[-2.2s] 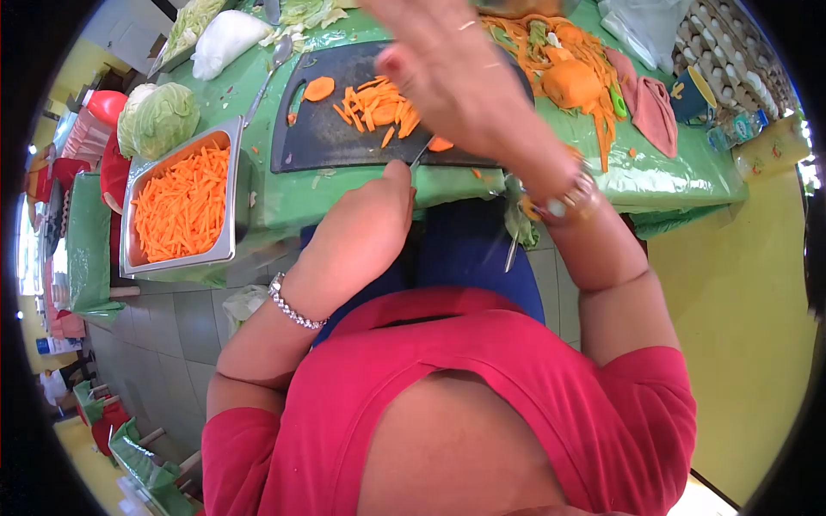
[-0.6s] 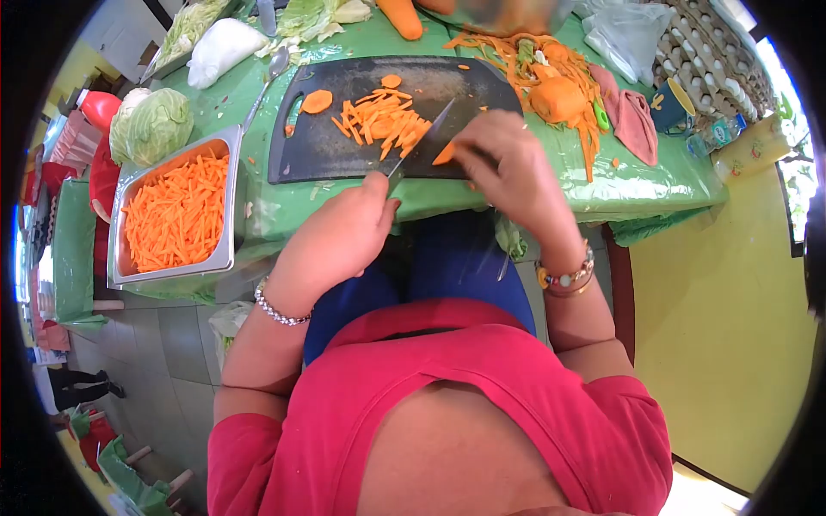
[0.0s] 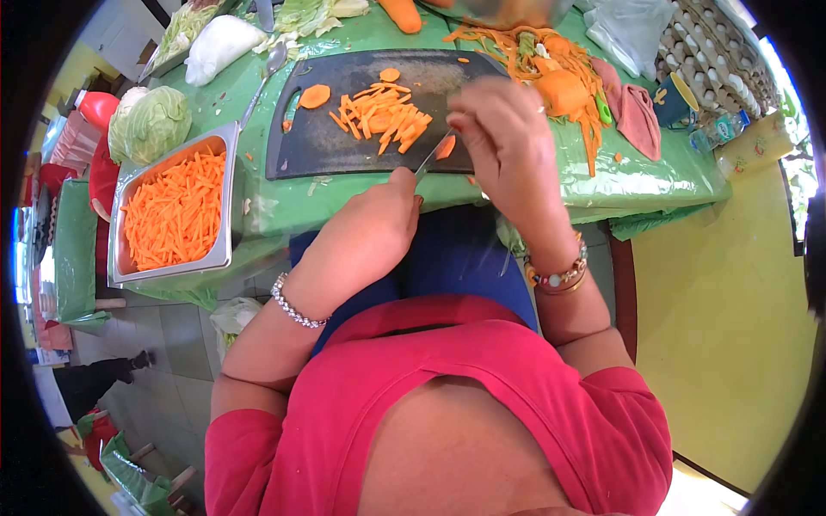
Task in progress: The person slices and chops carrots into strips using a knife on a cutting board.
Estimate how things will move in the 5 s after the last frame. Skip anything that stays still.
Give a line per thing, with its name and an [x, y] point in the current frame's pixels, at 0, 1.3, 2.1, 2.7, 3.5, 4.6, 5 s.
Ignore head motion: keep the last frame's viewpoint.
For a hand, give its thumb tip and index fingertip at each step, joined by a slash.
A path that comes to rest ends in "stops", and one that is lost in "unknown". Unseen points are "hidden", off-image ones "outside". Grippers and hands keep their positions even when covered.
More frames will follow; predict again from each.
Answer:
kitchen knife with blue handle: [425, 164] [429, 156] [438, 168] [453, 148] [334, 182] [449, 161] [456, 160]
stacked carrot slices: [445, 147] [447, 150] [455, 158] [453, 160] hidden [466, 156] [465, 159]
left hand: [417, 198]/[395, 197] [421, 200]/[394, 203] [421, 211]/[394, 209] [428, 194]/[407, 188] [333, 236]/[317, 248] [433, 205]/[404, 206] [441, 205]/[415, 199]
right hand: [451, 125]/[452, 102] [461, 159]/[455, 151] [467, 170]/[463, 159] [464, 165]/[463, 161] [437, 147]/[433, 147] [477, 175]/[471, 158] [476, 173]/[473, 157]

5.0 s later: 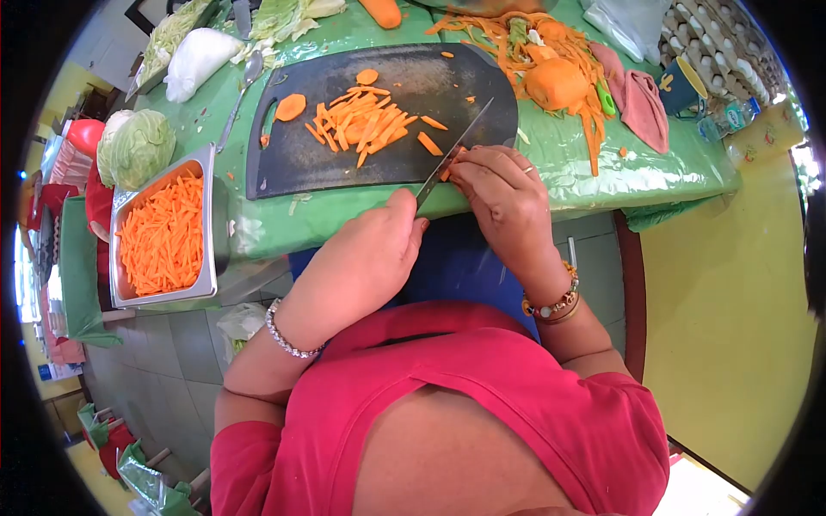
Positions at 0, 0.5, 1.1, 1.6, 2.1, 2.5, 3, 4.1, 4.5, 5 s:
kitchen knife with blue handle: [439, 170] [457, 152] [305, 204] [262, 239] [127, 339] [118, 358] [136, 324] [124, 339] [124, 330] [140, 330]
bunch of carrot strips: [361, 124] [361, 124] [362, 124] [348, 114] [283, 56] [134, 213] hidden hidden hidden hidden
small bunch of carrot strips: hidden hidden hidden hidden [383, 137] [383, 137] [383, 137] [223, 101] hidden hidden
left hand: [424, 221]/[396, 216] [425, 199]/[410, 194] [316, 254]/[301, 266] [274, 289]/[269, 299] [156, 360]/[161, 355] [138, 377]/[144, 370] [160, 352]/[164, 345] [150, 366]/[155, 360] [155, 367]/[161, 359] [168, 372]/[171, 362]
right hand: [463, 182]/[458, 166] [463, 179]/[457, 166] [389, 149]/[387, 109] [338, 127]/[345, 115] [248, 64]/[265, 72] [134, 238]/[132, 226] [336, 112]/[344, 86] [231, 99]/[254, 99] [170, 174]/[173, 165] [298, 149]/[302, 116]

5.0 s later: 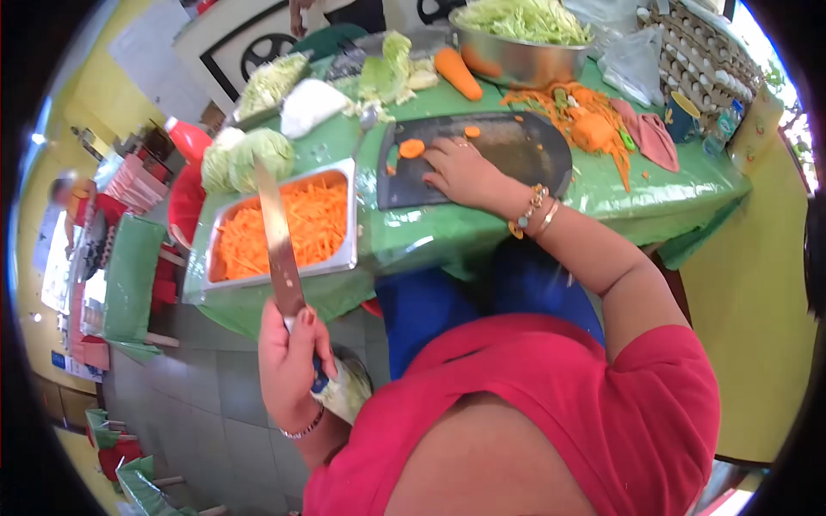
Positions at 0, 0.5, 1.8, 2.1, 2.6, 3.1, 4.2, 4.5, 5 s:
kitchen knife with blue handle: [283, 264] [305, 250] [262, 268] [285, 254] [363, 221] [459, 191] [450, 172] [440, 171] [433, 172]
small round carrot slice: [472, 132] [472, 132] [472, 132] [472, 132] [486, 147] [503, 167] hidden hidden hidden
left hand: [299, 308]/[302, 304] [324, 290]/[325, 290] [283, 301]/[287, 296] [305, 294]/[306, 289] [369, 280]/[366, 287] [453, 236]/[435, 231] [449, 208]/[428, 209] [444, 197]/[429, 214] [441, 196]/[427, 213]
right hand: [425, 173]/[428, 151] [452, 191]/[465, 183] [457, 186]/[457, 178] [440, 194]/[422, 188] [470, 135]/[463, 134] [517, 182]/[506, 174] [511, 170]/[503, 160] stops

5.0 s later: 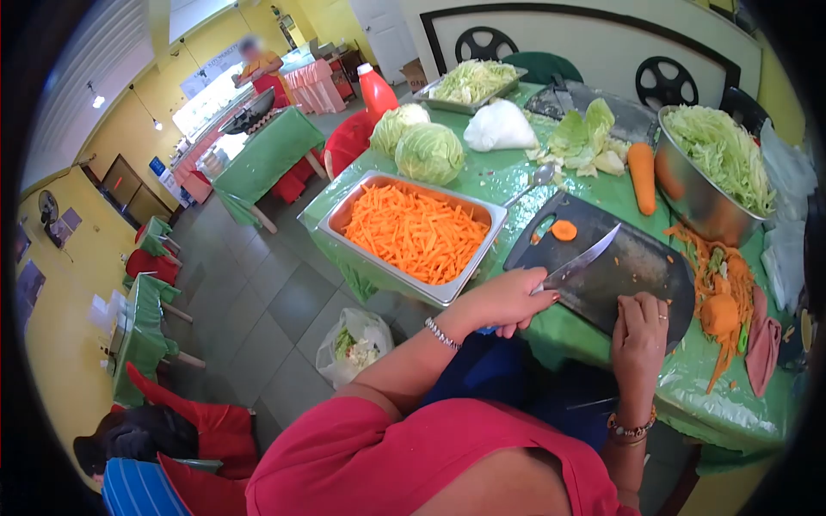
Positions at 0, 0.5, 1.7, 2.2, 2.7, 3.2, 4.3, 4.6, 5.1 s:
kitchen knife with blue handle: [565, 271] [580, 288] [609, 306] [619, 304] [622, 300] [623, 302] [582, 282] [359, 250] [340, 252]
left hand: [557, 297]/[537, 302] [559, 323]/[540, 308] [578, 331]/[567, 320] [580, 329]/[571, 319] [592, 325]/[581, 315] [590, 330]/[580, 320] [561, 318]/[543, 319] [363, 274]/[364, 285] [343, 274]/[346, 285]
right hand: [627, 311]/[628, 299] [618, 314]/[616, 299] [613, 322]/[617, 315] [616, 330]/[618, 319] [618, 330]/[620, 320] [622, 335]/[622, 324] [610, 312]/[606, 306] [626, 291]/[622, 286] [450, 223]/[452, 216]

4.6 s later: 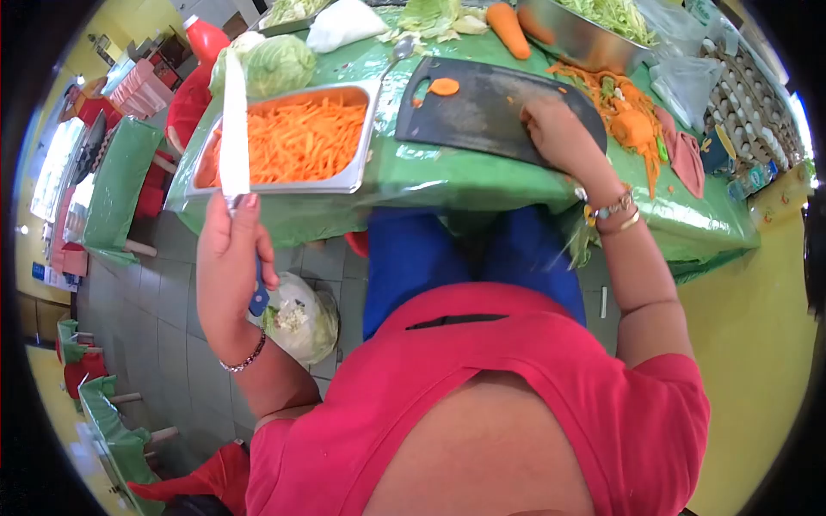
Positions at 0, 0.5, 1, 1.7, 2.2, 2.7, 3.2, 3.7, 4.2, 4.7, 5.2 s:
kitchen knife with blue handle: [235, 168] [214, 186] [249, 167] [184, 198] [224, 162] [417, 156] [494, 138] [507, 135] [516, 131] [522, 129] [511, 129]
large oval carrot slice: [444, 86] [444, 86] [444, 86] [444, 86] [441, 87] [437, 88] [519, 134] [518, 134] [518, 134] [522, 135] [528, 138]
left hand: [249, 192]/[255, 209] [228, 209]/[236, 222] [262, 198]/[269, 207] [203, 225]/[211, 228] [244, 207]/[251, 212] [412, 202]/[395, 218] [480, 175]/[460, 169] [491, 172]/[473, 167] [497, 165]/[482, 158] [504, 163]/[491, 157] [489, 165]/[472, 160]
right hand: [534, 120]/[528, 118] [325, 104]/[324, 99] [530, 142]/[527, 139] [304, 142]/[310, 135] [313, 96]/[310, 95] [440, 91]/[438, 85] [517, 149]/[525, 136] [523, 149]/[527, 137] [522, 152]/[528, 140] [527, 152]/[529, 141] [529, 153]/[534, 147]

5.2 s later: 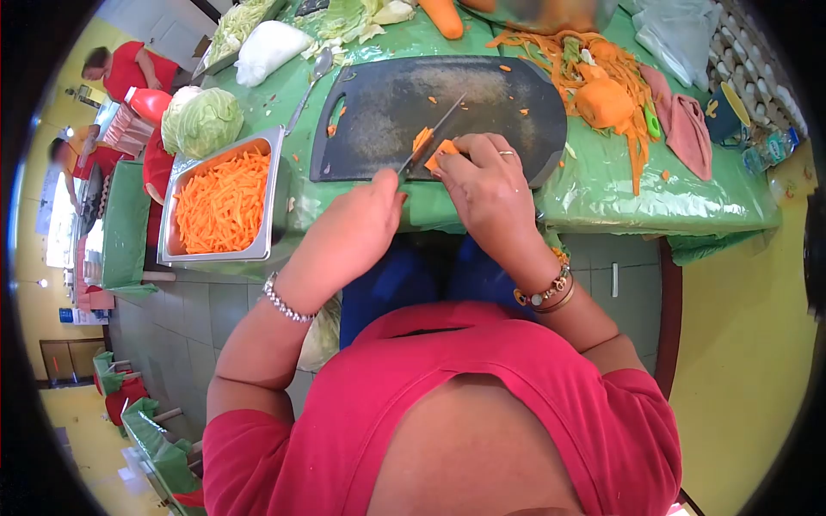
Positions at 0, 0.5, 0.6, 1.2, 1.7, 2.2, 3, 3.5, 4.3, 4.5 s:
kitchen knife with blue handle: [422, 146] [431, 144] [430, 144] [425, 150] [432, 153] [445, 149] [437, 159] [456, 148] [447, 156] [459, 145]
left hand: [399, 199]/[378, 197] [415, 193]/[395, 194] [415, 197]/[396, 197] [403, 206]/[384, 203] [406, 206]/[389, 204] [414, 200]/[397, 195] [413, 207]/[396, 203] [423, 194]/[407, 191] [432, 199]/[409, 200] [433, 198]/[413, 203]
right hand: [444, 174]/[449, 166] [454, 175]/[450, 162] [450, 175]/[448, 161] [447, 174]/[451, 167] [453, 175]/[454, 169] [462, 176]/[454, 166] [459, 172]/[460, 167] [463, 173]/[461, 172] [456, 173]/[457, 170] [454, 173]/[457, 175]

